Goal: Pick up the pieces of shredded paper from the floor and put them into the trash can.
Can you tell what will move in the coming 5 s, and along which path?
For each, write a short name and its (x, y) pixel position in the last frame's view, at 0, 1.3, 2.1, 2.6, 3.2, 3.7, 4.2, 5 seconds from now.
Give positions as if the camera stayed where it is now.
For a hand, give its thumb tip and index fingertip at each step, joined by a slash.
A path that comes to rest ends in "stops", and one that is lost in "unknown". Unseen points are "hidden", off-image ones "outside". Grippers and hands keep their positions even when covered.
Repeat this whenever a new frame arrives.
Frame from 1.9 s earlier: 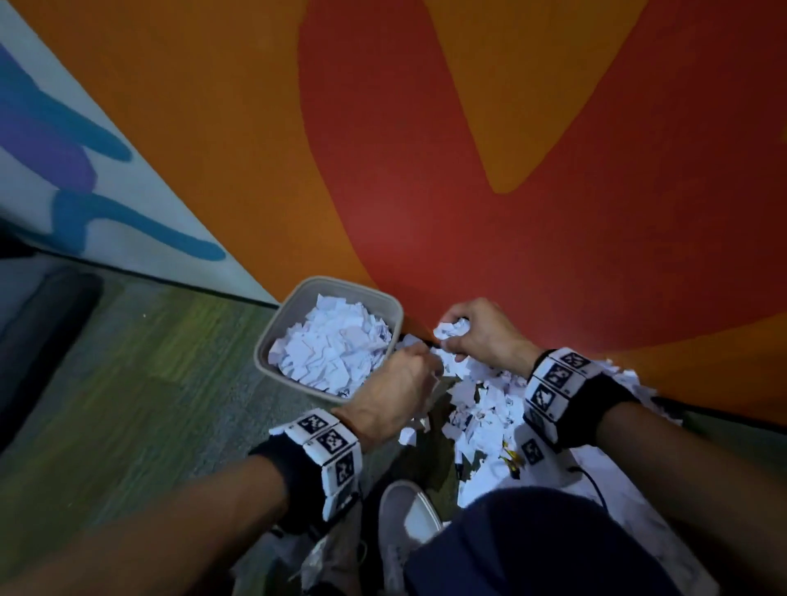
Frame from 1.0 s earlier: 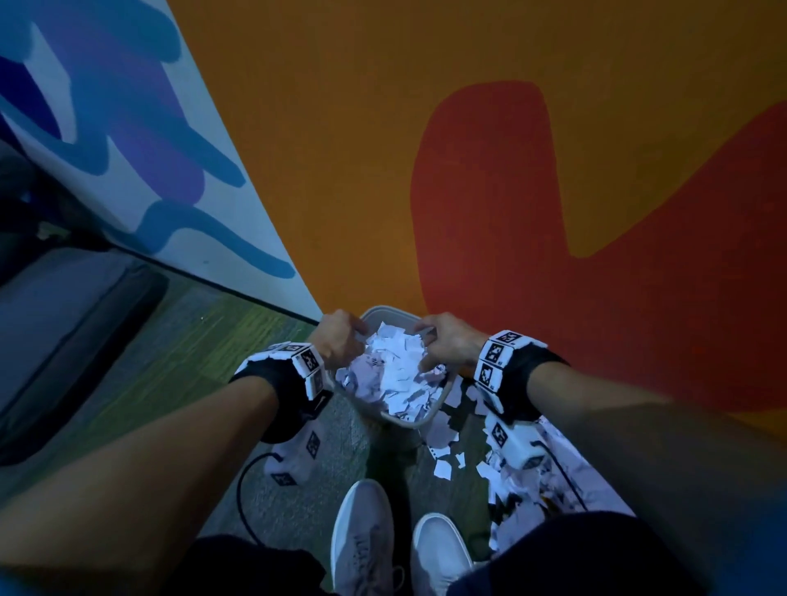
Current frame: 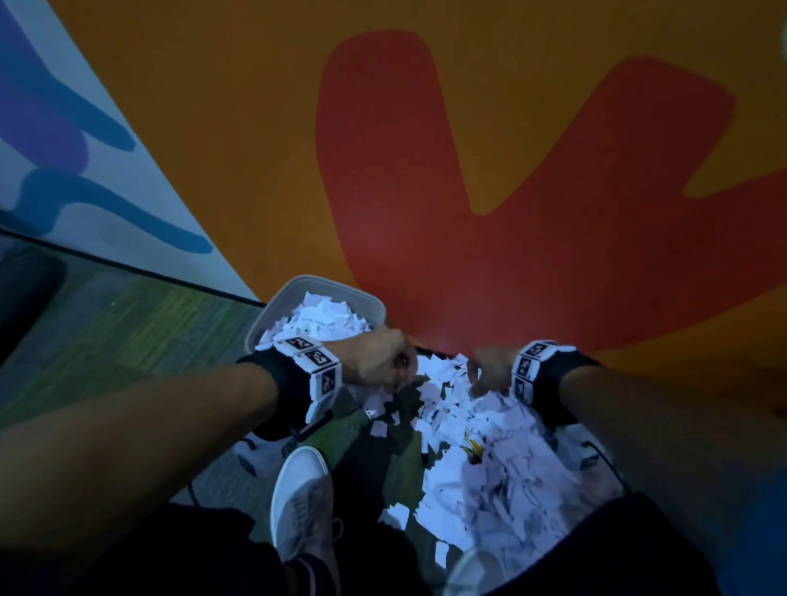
handful of white paper scraps: hidden (382, 360) (382, 360) (382, 360) hidden hidden hidden (402, 395)
left hand: (401, 371)/(407, 383) (382, 411)/(391, 392) (396, 418)/(393, 390) (398, 378)/(393, 379) (392, 348)/(365, 339) (395, 366)/(390, 368) (396, 363)/(397, 369) (387, 405)/(404, 391)
right hand: (471, 391)/(481, 386) (390, 375)/(392, 363) (413, 397)/(408, 392) (412, 412)/(408, 390) (421, 426)/(407, 393) (419, 425)/(409, 392) (416, 425)/(409, 394) (426, 371)/(429, 363)

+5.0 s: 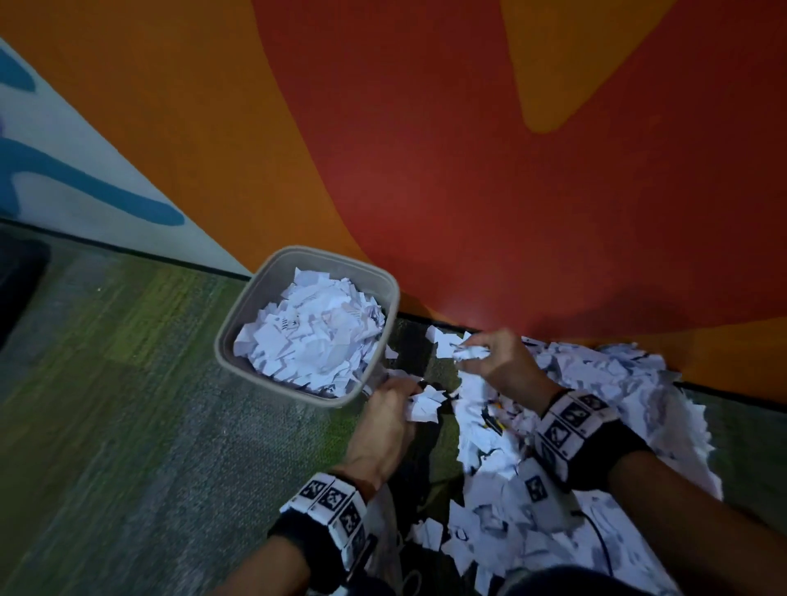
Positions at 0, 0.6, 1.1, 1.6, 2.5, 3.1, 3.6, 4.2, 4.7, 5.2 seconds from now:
handful of white paper scraps: (425, 403) (287, 312) hidden hidden hidden hidden hidden hidden hidden hidden
small wad of white paper scraps: (471, 351) (355, 276) hidden hidden hidden hidden hidden hidden hidden hidden
left hand: (407, 411)/(429, 393) (282, 325)/(292, 297) (329, 314)/(338, 298) (415, 428)/(426, 431) (393, 423)/(384, 424) unknown
right hand: (458, 363)/(460, 351) (335, 288)/(344, 271) (384, 291)/(380, 253) (439, 385)/(428, 391) (411, 364)/(406, 366) unknown

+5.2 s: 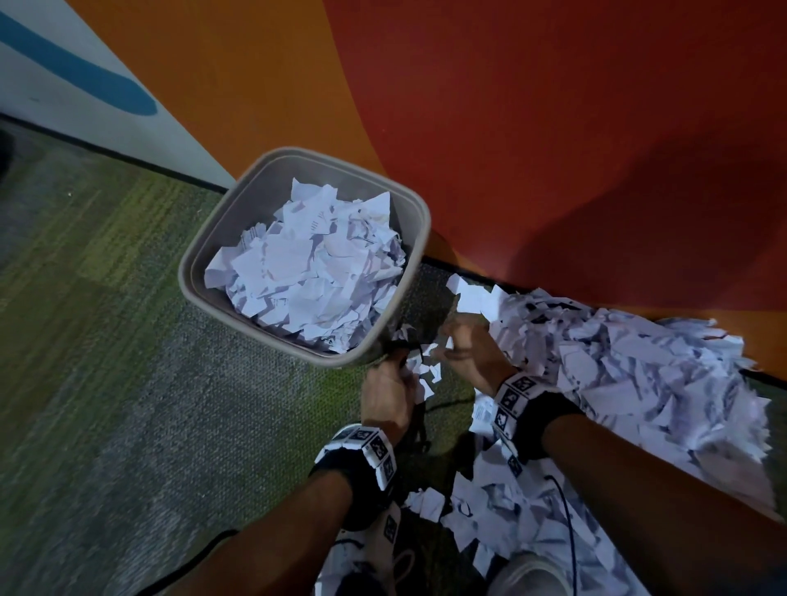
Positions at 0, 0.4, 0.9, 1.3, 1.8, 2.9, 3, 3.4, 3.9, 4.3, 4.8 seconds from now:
handful of white paper scraps: (419, 371) (417, 374) (415, 377) hidden (107, 241) hidden hidden hidden hidden hidden hidden
few white paper scraps: hidden (438, 346) (465, 338) (500, 319) (340, 210) hidden hidden hidden hidden hidden hidden
white paper scrap: hidden hidden hidden hidden (393, 461) hidden hidden hidden (413, 392) (314, 273) hidden
left hand: (409, 376)/(414, 349) (416, 351)/(407, 331) (411, 364)/(410, 372) (457, 387)/(463, 390) (265, 250)/(278, 197) (414, 399)/(428, 395) (411, 396)/(421, 384) (412, 388)/(411, 386) (417, 406)/(421, 403) (315, 275)/(319, 274) (303, 205)/(302, 162)
right hand: (440, 350)/(445, 341) (437, 349)/(437, 350) (462, 346)/(454, 352) (471, 319)/(481, 330) (314, 232)/(312, 215) (464, 377)/(452, 375) (455, 372)/(446, 368) (449, 354)/(440, 365) (459, 330)/(458, 339) (384, 233)/(386, 234) (455, 259)/(444, 241)

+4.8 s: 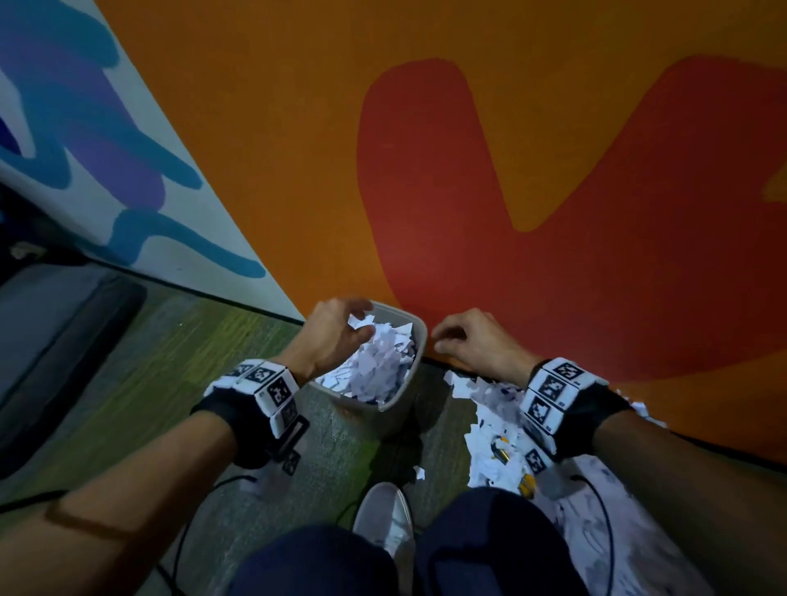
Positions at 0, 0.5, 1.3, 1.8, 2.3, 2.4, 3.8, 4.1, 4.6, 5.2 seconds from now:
bunch of torn white paper: hidden hidden hidden hidden hidden hidden hidden hidden (506, 488) (501, 456)
left hand: (374, 325)/(372, 308) (479, 379)/(478, 379) (423, 477)/(436, 454) (424, 472)/(425, 469) (465, 429)/(472, 439) (467, 411)/(472, 417) (526, 444)/(527, 440) (497, 479)/(502, 462) (500, 544)/(517, 490) (489, 458)/(496, 446)
right hand: (438, 346)/(433, 339) (543, 430)/(539, 437) (477, 463)/(472, 458) (481, 490)/(470, 450) (480, 424)/(484, 408) (479, 401)/(481, 382) (546, 495)/(550, 474) (524, 515)/(533, 476) (517, 538)/(529, 475) (563, 512)/(554, 503)

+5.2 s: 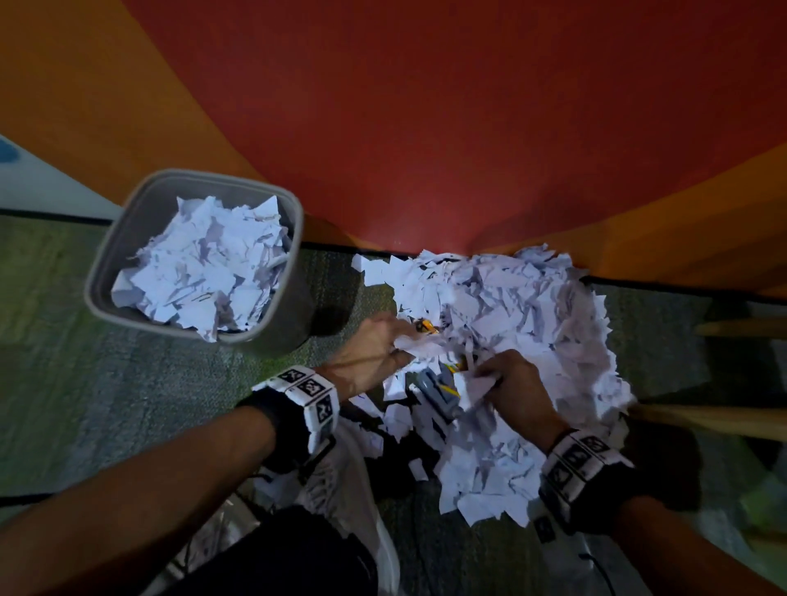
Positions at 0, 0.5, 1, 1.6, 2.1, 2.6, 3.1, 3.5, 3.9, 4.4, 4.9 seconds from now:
bunch of torn white paper: (422, 348) (307, 218) (171, 230) (172, 245) hidden hidden hidden hidden hidden hidden hidden
bunch of white paper strips: (473, 385) (448, 253) (196, 215) (189, 238) hidden hidden hidden hidden hidden hidden hidden
large clump of shredded paper: hidden hidden hidden hidden hidden hidden hidden (471, 273) (456, 280) (450, 277) (462, 211)
left hand: (408, 355)/(415, 338) (312, 229)/(315, 217) (199, 255)/(193, 226) (177, 282)/(171, 232) (209, 309)/(212, 293) (175, 285)/(171, 203) (349, 278)/(354, 225) (449, 283)/(439, 254) (446, 313)/(447, 260) (428, 290)/(436, 277) (422, 213)/(419, 202)
right hand: (491, 387)/(481, 379) (445, 300)/(447, 288) (212, 262)/(206, 238) (204, 272)/(170, 194) (255, 313)/(239, 273) (243, 275)/(205, 204) (416, 280)/(403, 207) (494, 300)/(507, 262) (460, 315)/(470, 265) (472, 293)/(475, 287) (490, 220)/(494, 228)

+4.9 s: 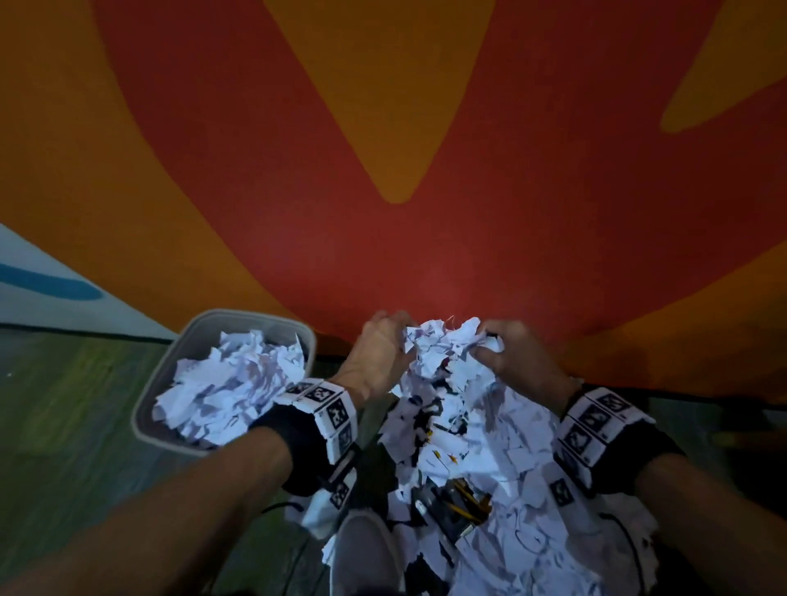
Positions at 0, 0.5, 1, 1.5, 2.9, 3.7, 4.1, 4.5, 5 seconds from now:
large clump of shredded paper: (445, 344) (237, 324) (214, 372) (198, 361) (228, 393) hidden hidden hidden hidden
large clump of shredded paper: hidden hidden hidden hidden hidden (490, 424) (502, 423) (490, 423) (506, 403)
left hand: (414, 343)/(411, 334) (198, 329)/(200, 310) (204, 406)/(210, 387) (192, 395)/(200, 347) (227, 377)/(246, 326) (470, 451)/(473, 398) (488, 459)/(496, 407) (466, 425)/(477, 409) (472, 416)/(484, 411)
right hand: (473, 348)/(475, 357) (285, 324)/(277, 325) (240, 379)/(250, 364) (219, 378)/(222, 324) (267, 393)/(261, 336) (497, 461)/(521, 399) (498, 457)/(518, 392) (509, 443)/(509, 430) (520, 432)/(519, 424)

